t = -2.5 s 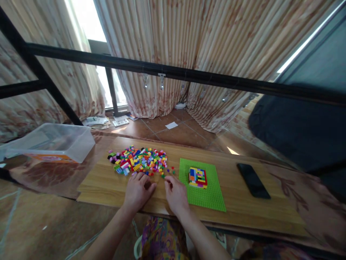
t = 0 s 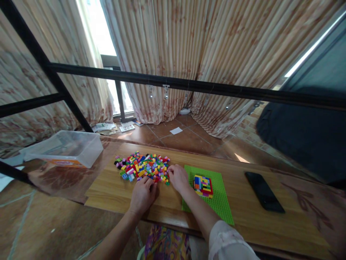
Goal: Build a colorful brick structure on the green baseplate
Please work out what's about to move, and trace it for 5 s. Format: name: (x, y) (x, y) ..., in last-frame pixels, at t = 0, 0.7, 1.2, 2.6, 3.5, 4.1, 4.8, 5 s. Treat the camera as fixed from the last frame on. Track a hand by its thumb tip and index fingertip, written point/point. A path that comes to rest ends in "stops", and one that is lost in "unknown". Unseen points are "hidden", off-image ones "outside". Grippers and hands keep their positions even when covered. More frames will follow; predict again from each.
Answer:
small red brick: (168, 170) (159, 180) (163, 190) (208, 193) (200, 186) stops
left hand: (156, 183)/(155, 189) (158, 189)/(159, 179) (161, 194)/(164, 191) (159, 189)/(160, 188) stops
right hand: (171, 171)/(168, 172) (167, 183)/(163, 181) (165, 193)/(161, 186) (210, 197)/(207, 196) (203, 187)/(202, 186) stops

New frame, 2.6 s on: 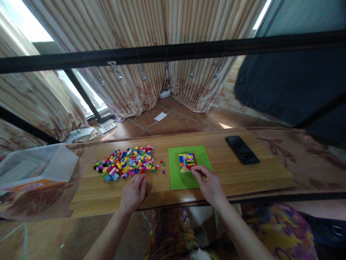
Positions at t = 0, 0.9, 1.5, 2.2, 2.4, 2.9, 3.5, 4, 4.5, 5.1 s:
small red brick: (191, 168) (185, 164) (187, 164) (187, 164) (187, 164) (189, 163) (187, 165) (186, 164) (186, 166) hidden
left hand: (145, 180)/(147, 178) (145, 179)/(147, 178) (146, 180)/(148, 178) (146, 180)/(148, 180) (146, 180)/(148, 180) (146, 180)/(148, 179) (146, 180)/(148, 180) (146, 180)/(148, 180) (146, 180)/(148, 180) (151, 188)/(154, 184)
right hand: (193, 171)/(190, 172) (187, 164)/(186, 164) (189, 164)/(188, 164) (188, 165)/(188, 164) (188, 164)/(188, 164) (190, 164)/(188, 161) (187, 165)/(186, 166) (188, 164)/(187, 163) (192, 170)/(186, 168) (188, 184)/(180, 178)

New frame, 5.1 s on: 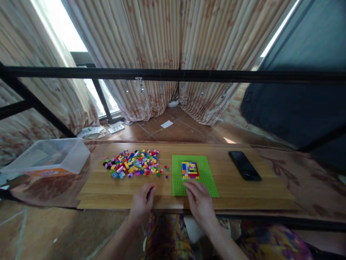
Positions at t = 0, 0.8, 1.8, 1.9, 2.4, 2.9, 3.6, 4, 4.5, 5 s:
small orange brick: (153, 187) (194, 199) (200, 177) (198, 177) (198, 177) (198, 177) (197, 175) (198, 176) hidden hidden
left hand: (154, 190)/(157, 187) (195, 198)/(196, 209) (174, 188)/(174, 191) (172, 187)/(172, 190) (172, 190)/(174, 191) (173, 190)/(175, 193) (173, 191)/(176, 193) (173, 191)/(176, 193) (166, 190)/(169, 189) (146, 175)/(149, 173)
right hand: (190, 191)/(183, 184) (195, 203)/(192, 198) (202, 178)/(199, 177) (201, 178)/(198, 177) (200, 178)/(197, 175) (201, 179)/(199, 176) (199, 174)/(199, 174) (200, 174)/(198, 175) (201, 176)/(199, 176) (213, 174)/(211, 175)

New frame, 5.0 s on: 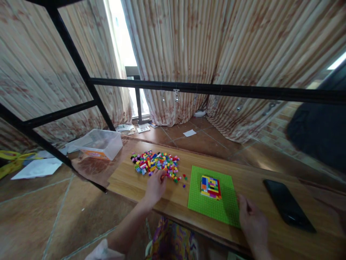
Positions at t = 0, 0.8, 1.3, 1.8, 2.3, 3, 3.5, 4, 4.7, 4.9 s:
lime green brick: hidden (167, 167) (204, 197) (184, 189) (171, 185) stops
magenta and blue brick piece: hidden hidden hidden hidden hidden (161, 176) (164, 182) (195, 208) (195, 218) (197, 216)
left hand: (165, 177)/(168, 175) (170, 167)/(172, 168) (205, 200)/(204, 195) (182, 191)/(185, 188) (158, 179)/(161, 176) (160, 177)/(159, 179) (165, 185)/(164, 186) (191, 210)/(193, 213) (199, 223)/(200, 226) (200, 220)/(201, 225)
right hand: (240, 198)/(236, 199) (241, 199)/(237, 200) (241, 197)/(236, 197) (241, 199)/(237, 198) (241, 200)/(238, 200) (241, 199)/(237, 199) (241, 199)/(238, 199) (201, 210)/(198, 204) (202, 222)/(199, 219) (203, 219)/(200, 217)

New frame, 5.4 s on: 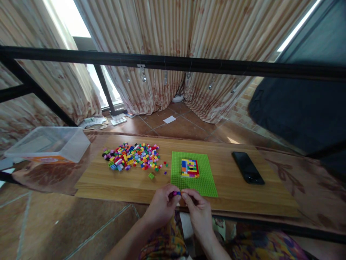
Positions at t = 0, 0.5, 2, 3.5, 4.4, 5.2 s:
small dark purple brick: (165, 173) (165, 173) (165, 173) (165, 166) (191, 175) (193, 173)
magenta and blue brick piece: (176, 194) (138, 174) stops
tiny brick: (181, 194) (197, 176) (198, 178) hidden hidden hidden
left hand: (178, 196)/(179, 199) (142, 176)/(141, 175) stops
right hand: (187, 192)/(185, 191) (199, 178)/(197, 177) (200, 183)/(197, 181) (167, 167)/(165, 168) (196, 177)/(195, 177) (194, 176)/(192, 175)

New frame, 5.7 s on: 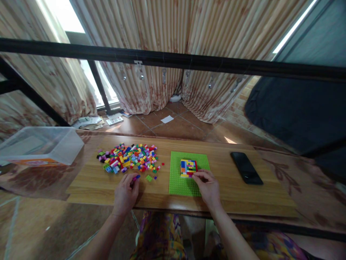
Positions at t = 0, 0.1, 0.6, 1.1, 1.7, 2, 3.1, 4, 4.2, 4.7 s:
small colored brick: hidden hidden hidden hidden hidden (157, 158) (193, 176) (190, 176) stops
right hand: (194, 175)/(193, 175) (194, 174)/(193, 175) (194, 175)/(194, 174) (204, 175)/(202, 174) (162, 162)/(159, 162) (157, 160)/(155, 160) (196, 178)/(192, 175) (193, 177)/(190, 177) stops

